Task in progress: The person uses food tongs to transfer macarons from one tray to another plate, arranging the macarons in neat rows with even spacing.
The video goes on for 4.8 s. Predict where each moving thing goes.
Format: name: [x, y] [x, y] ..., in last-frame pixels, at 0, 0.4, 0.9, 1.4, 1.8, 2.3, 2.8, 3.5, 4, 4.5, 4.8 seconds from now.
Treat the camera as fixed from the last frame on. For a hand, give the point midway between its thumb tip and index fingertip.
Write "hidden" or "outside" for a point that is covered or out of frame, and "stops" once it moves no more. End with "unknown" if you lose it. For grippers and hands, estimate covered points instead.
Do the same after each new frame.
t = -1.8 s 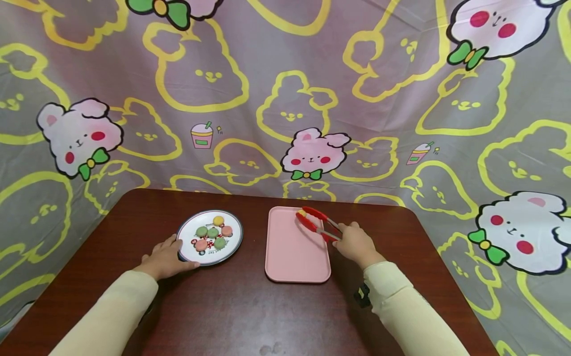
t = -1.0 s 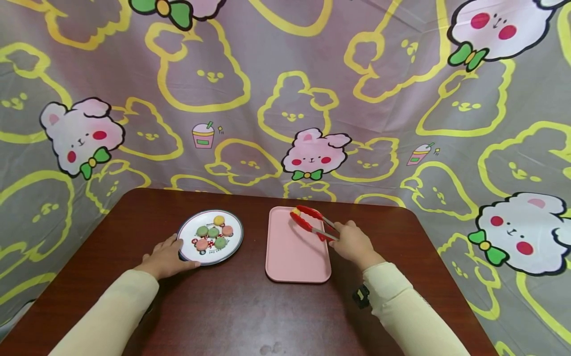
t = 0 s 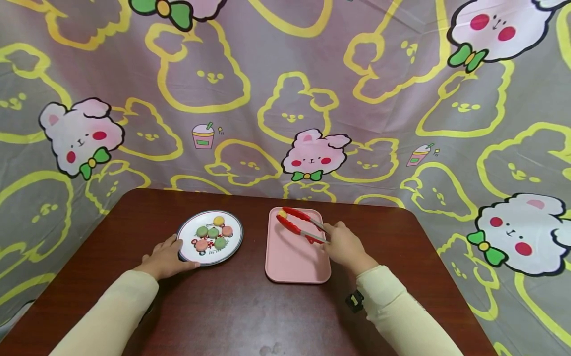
red-tipped metal tongs: [306, 225] [301, 225] [298, 227] [293, 231] [289, 233] [283, 236] [274, 238] [261, 241] [254, 243] [251, 245] [249, 247]
yellow macaron: [283, 214] [277, 215] [272, 216] [266, 220] [261, 222] [254, 226] [244, 230] [231, 234] [225, 236] [221, 239] [219, 242]
right hand: [323, 236] [317, 237] [313, 239] [308, 242] [305, 243] [300, 245] [291, 247] [277, 249] [272, 251] [268, 253] [265, 253]

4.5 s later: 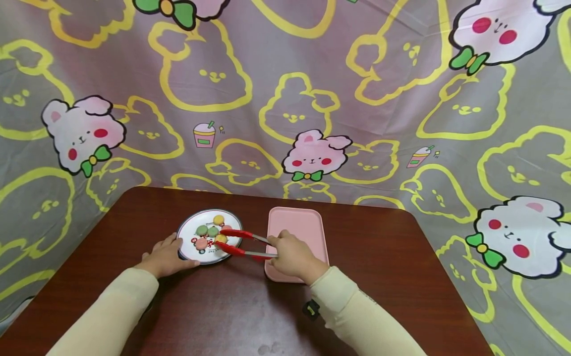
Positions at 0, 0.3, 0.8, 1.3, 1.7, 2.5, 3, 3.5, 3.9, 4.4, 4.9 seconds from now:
red-tipped metal tongs: [252, 244] [249, 246] [244, 247] [241, 250] [239, 250] [238, 250] [237, 248] [237, 248] [237, 248] [237, 247] [244, 242]
yellow macaron: [221, 238] [219, 241] [214, 244] [210, 247] stops
right hand: [268, 252] [265, 252] [260, 253] [255, 254] [254, 255] [252, 254] [252, 253] [251, 253] [251, 252] [252, 252] [260, 249]

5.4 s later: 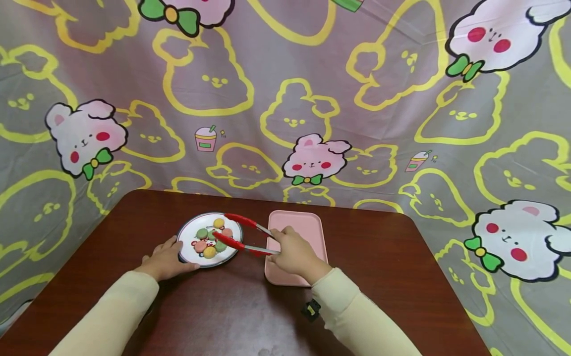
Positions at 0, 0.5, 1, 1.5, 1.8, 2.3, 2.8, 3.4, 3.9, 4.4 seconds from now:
red-tipped metal tongs: [253, 237] [268, 232] [282, 228] [295, 228] [304, 228] [323, 228] [338, 229] [356, 228] [365, 231] [371, 235]
right hand: [269, 244] [282, 242] [296, 239] [308, 240] [316, 242] [335, 243] [350, 244] [366, 245] [373, 250] [378, 254]

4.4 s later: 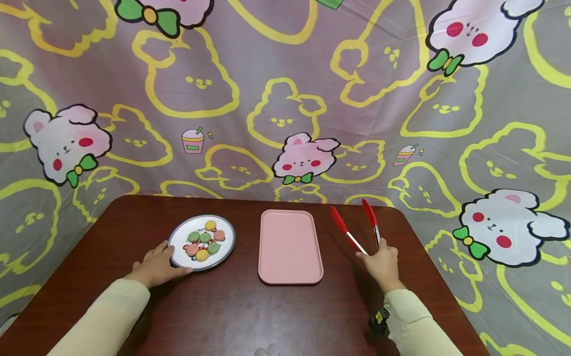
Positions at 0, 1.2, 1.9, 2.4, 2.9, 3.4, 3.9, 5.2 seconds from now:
red-tipped metal tongs: [362, 230] [374, 239] [378, 240] [378, 240] [379, 241] [379, 242] [378, 242] hidden
right hand: [370, 249] [381, 257] stops

